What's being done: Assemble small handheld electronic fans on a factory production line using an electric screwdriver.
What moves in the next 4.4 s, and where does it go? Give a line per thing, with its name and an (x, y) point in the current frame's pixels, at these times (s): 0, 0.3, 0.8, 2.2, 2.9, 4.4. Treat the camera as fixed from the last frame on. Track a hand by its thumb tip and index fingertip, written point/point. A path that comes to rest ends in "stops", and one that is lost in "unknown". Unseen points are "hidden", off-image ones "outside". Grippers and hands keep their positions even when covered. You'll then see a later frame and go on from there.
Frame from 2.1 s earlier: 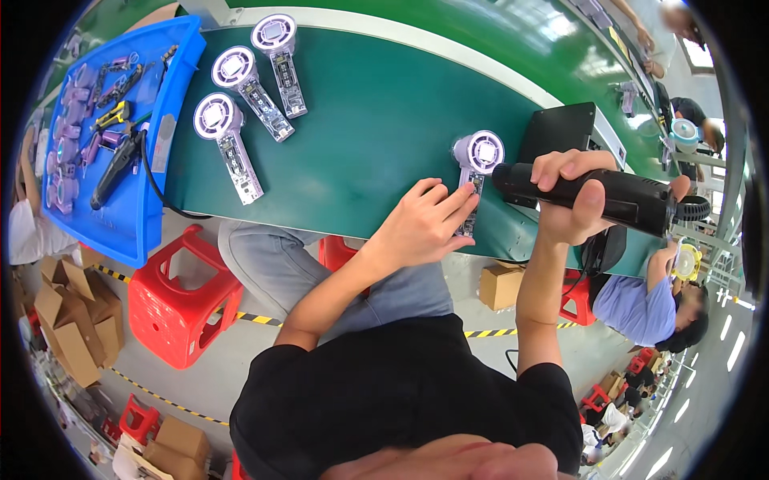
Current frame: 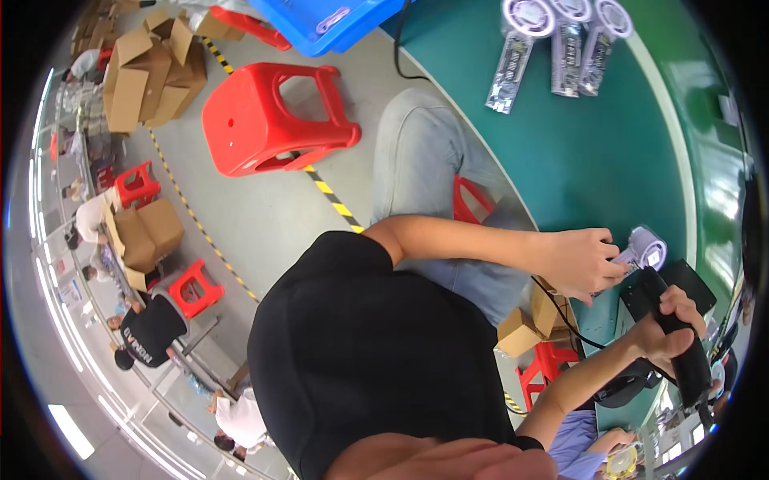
black electric screwdriver: (675, 334) (665, 350) (654, 428) (649, 422) (646, 391) (641, 374)
left hand: (582, 305)/(614, 278) (579, 309)/(616, 286) (598, 296)/(629, 274) (597, 286)/(612, 288) stops
right hand: (685, 343)/(682, 311) (676, 359)/(677, 327) (664, 438)/(664, 422) (657, 435)/(659, 415) (649, 410)/(652, 377) (651, 392)/(673, 394)

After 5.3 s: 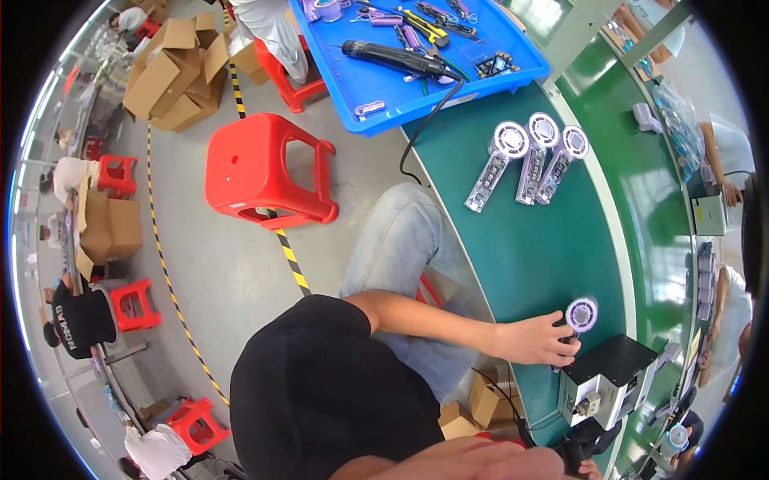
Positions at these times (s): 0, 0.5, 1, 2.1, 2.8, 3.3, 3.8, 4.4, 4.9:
black electric screwdriver: (572, 458) (576, 452) (589, 479) (614, 434) (614, 396) (605, 398) (594, 428) (578, 472) (595, 474)
lilac handheld fan: (574, 328) (566, 313) (564, 296) (579, 306) (574, 304) (573, 304) (587, 292) (654, 182) (654, 182)
lilac handheld fan: (562, 161) (562, 161) (562, 161) (562, 161) (562, 161) (562, 161) (562, 161) (568, 156) (573, 220)
left hand: (551, 355)/(570, 356) (554, 348)/(567, 339) (544, 339)/(569, 329) (539, 338)/(561, 330) (538, 333)/(557, 330) (539, 334)/(556, 329) (551, 323)/(569, 318) (577, 219)/(596, 185) (549, 257)/(568, 240)
right hand: outside/(598, 476) outside/(598, 474) outside/(604, 477) (633, 446)/(649, 440) (629, 401)/(657, 409) (612, 398)/(640, 396) (588, 447)/(617, 425) outside/(592, 468) (608, 478)/(606, 461)

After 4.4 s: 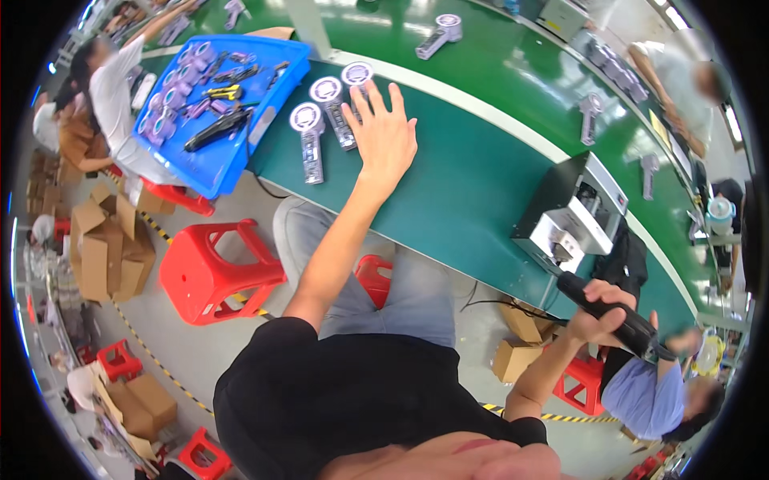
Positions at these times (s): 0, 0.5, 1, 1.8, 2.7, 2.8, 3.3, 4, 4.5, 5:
black electric screwdriver: (608, 313) (627, 301) (623, 250) (627, 238) (553, 199) (553, 199) (631, 261) (593, 239) (541, 185) (530, 186)
lilac handheld fan: (359, 89) (399, 125) (485, 198) stops
left hand: (411, 122)/(397, 87) (407, 167)/(409, 142) (471, 244)/(481, 210) (471, 245)/(480, 215) (472, 248)/(481, 216) (472, 248)/(481, 217) (470, 247)/(482, 216) (471, 246)/(482, 216) stops
right hand: (621, 320)/(623, 298) (644, 294)/(629, 280) (643, 240)/(668, 224) (648, 222)/(669, 204) (552, 185)/(599, 169) (551, 189)/(597, 167) (650, 249)/(633, 246) (615, 235)/(601, 222) (528, 165)/(535, 167) (513, 172)/(521, 172)

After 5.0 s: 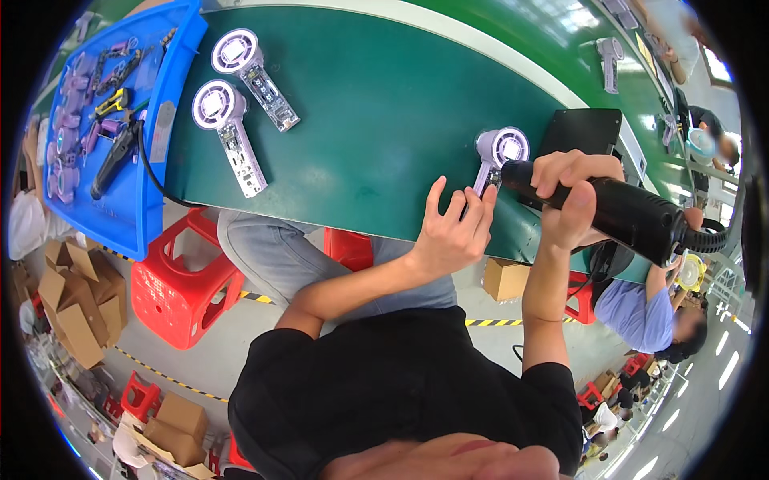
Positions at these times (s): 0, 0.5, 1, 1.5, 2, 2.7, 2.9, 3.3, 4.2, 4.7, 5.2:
black electric screwdriver: (594, 204) (669, 273) (650, 261) (670, 301) (655, 270) (626, 269) (610, 259) (603, 264) (652, 260) (655, 275) (650, 254)
left hand: (480, 223)/(487, 187) (473, 222)/(492, 186) (487, 226)/(505, 209) stops
right hand: (576, 184)/(575, 170) (687, 266)/(678, 254) (670, 287)/(657, 239) (690, 343)/(691, 290) (677, 278)/(670, 255) (654, 285)/(633, 252) (633, 272)/(613, 243) (622, 277)/(602, 247) (672, 267)/(664, 241) (677, 277)/(662, 259) (674, 257)/(658, 238)

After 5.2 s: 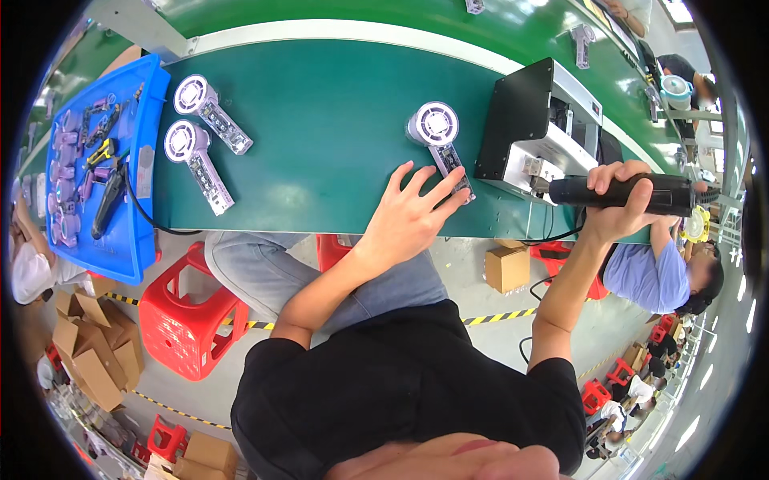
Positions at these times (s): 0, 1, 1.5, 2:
black electric screwdriver: (622, 193) (551, 245) (576, 243) (589, 190)
lilac handheld fan: (440, 146) (444, 148) (427, 121) outside
left hand: (439, 209)/(462, 191) (441, 212)/(464, 193) (446, 179)/(451, 157) outside
right hand: (649, 186)/(628, 175) (534, 255)/(531, 223) (573, 273)/(565, 220) (571, 252)/(577, 249)

